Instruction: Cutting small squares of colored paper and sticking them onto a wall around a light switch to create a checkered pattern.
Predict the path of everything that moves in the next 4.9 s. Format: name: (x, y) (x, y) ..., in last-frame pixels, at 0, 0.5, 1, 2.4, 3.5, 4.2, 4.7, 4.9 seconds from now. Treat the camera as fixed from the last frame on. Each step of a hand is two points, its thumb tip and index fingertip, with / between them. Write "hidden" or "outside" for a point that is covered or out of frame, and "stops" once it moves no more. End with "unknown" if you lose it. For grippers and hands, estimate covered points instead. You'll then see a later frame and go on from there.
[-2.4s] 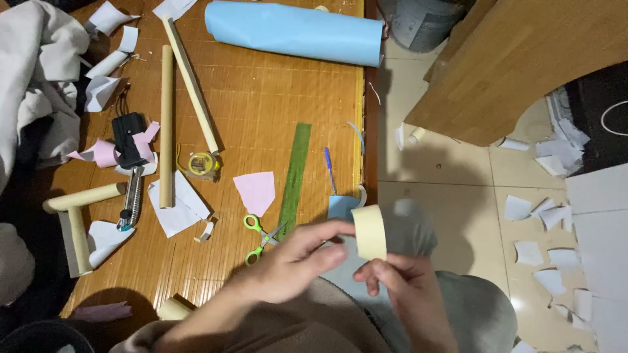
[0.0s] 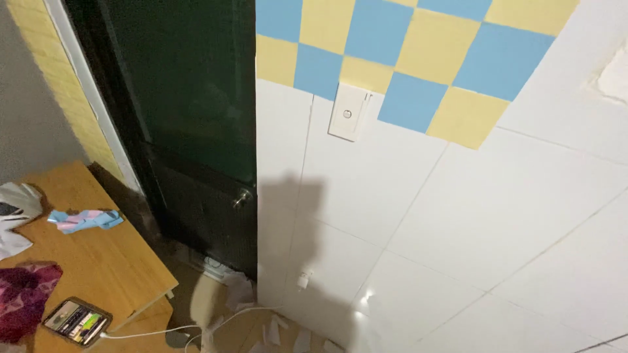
narrow yellow paper strip: hidden hidden (338, 272) (389, 225) (365, 192) (376, 156) (373, 125) (372, 126)

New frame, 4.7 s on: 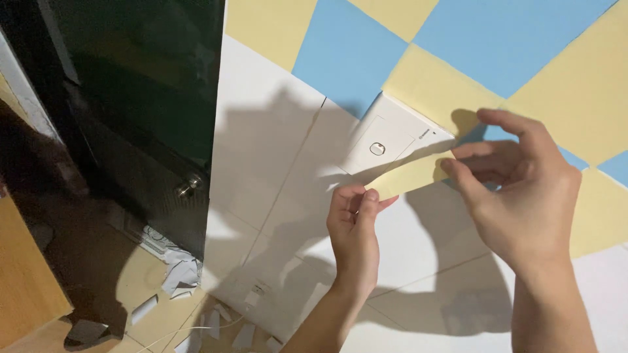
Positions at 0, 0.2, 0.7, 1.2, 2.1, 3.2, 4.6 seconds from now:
narrow yellow paper strip: (410, 176) (407, 172) (418, 170) (421, 167) (417, 165) (416, 168) (417, 162)
left hand: (369, 192)/(370, 192) (371, 194)/(371, 191) (386, 197)/(388, 196) (396, 193)/(397, 190) (392, 189)/(394, 190) (394, 191)/(395, 192) (387, 187)/(390, 190)
right hand: (448, 161)/(479, 119) (446, 161)/(464, 116) (455, 148)/(444, 99) (456, 139)/(453, 100) (453, 139)/(456, 90) (444, 144)/(456, 98) (458, 131)/(473, 145)

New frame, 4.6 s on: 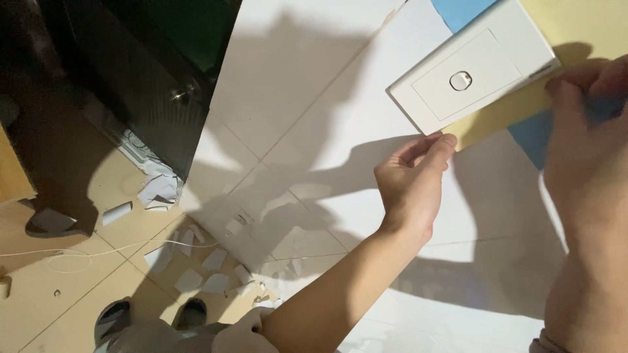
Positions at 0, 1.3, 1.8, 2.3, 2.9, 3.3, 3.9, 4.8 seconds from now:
narrow yellow paper strip: (498, 115) (502, 112) (503, 112) (510, 122) (520, 124) (514, 139) (517, 127) (510, 114)
left hand: (450, 138)/(448, 142) (450, 138)/(446, 139) (448, 140)/(443, 140) (471, 164)/(467, 164) (461, 168)/(471, 171) (456, 162)/(457, 166) (450, 150)/(447, 148) (453, 144)/(450, 142)
right hand: (565, 88)/(585, 108) (565, 77)/(568, 86) (535, 97)/(576, 87) (552, 100)/(580, 84) (588, 83)/(569, 63) (534, 108)/(547, 114) (568, 109)/outside (583, 89)/outside

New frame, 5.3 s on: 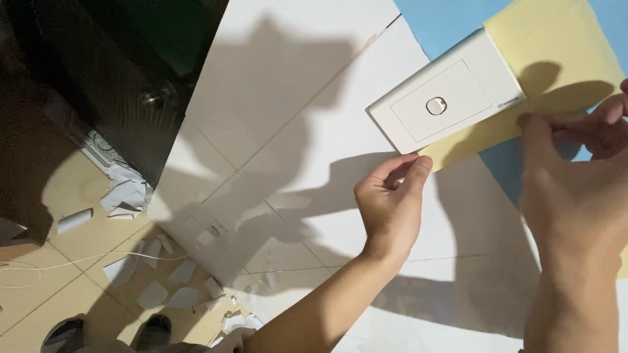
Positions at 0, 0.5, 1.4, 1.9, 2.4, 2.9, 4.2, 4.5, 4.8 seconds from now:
narrow yellow paper strip: (476, 137) (475, 134) (470, 132) (467, 127) (462, 127) (463, 128) (460, 139) stops
left hand: (425, 159)/(422, 159) (424, 157)/(423, 156) (420, 154)/(418, 154) (417, 149)/(417, 153) (419, 151)/(414, 151) (419, 153)/(408, 158) (393, 164)/(382, 176) (378, 171)/(369, 183) (371, 171)/(361, 182)
right hand: (537, 117)/(603, 92) (533, 113)/(576, 110) (530, 112)/(525, 117) (525, 103)/(529, 124) (513, 103)/(537, 120) (496, 110)/(528, 114) (410, 179)/(419, 162) (397, 189)/(415, 166) (402, 195)/(425, 169)

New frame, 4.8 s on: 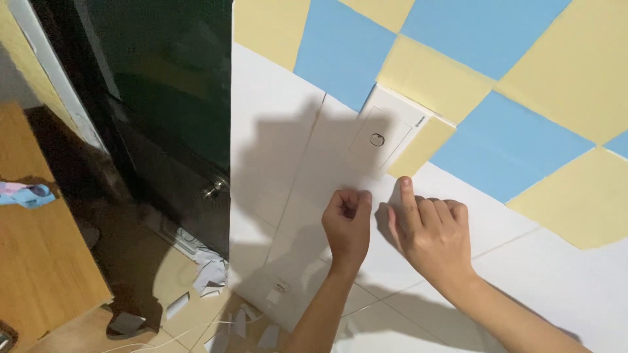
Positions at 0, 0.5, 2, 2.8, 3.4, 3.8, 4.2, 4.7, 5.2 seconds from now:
narrow yellow paper strip: (421, 147) (426, 144) (416, 145) (418, 142) (404, 136) (402, 132) (405, 133) (429, 127) (425, 125)
left hand: (366, 196)/(359, 208) (358, 199)/(353, 211) (352, 210)/(352, 219) (325, 192)/(317, 207) (300, 184)/(289, 197) (292, 184)/(282, 196) (294, 183)/(282, 195) (308, 189)/(298, 199) (302, 194)/(295, 205)
right hand: (393, 209)/(402, 182) (390, 193)/(402, 162) (444, 133)/(460, 122) (442, 132)/(455, 139) (431, 116)/(443, 124) (428, 115)/(435, 118) (429, 119)/(440, 123) (427, 116)/(428, 126) (429, 120)/(438, 123)

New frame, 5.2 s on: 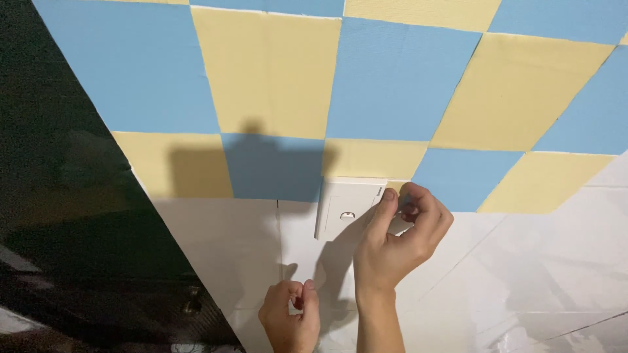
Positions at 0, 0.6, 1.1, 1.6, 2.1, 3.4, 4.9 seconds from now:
narrow yellow paper strip: (394, 196) (387, 204) (389, 208) (391, 211) (394, 217) (401, 241) (405, 188)
left hand: (306, 288)/(306, 305) (308, 292)/(305, 311) (316, 292)/(312, 314) (353, 298)/(347, 322) (385, 276)/(377, 293) (391, 272)/(388, 284) (410, 244)/(407, 229)
right hand: (396, 193)/(404, 191) (404, 196)/(429, 200) (426, 201)/(422, 187) (419, 193)/(413, 195) (414, 215)/(413, 204) (432, 244)/(420, 236) (418, 153)/(416, 156)

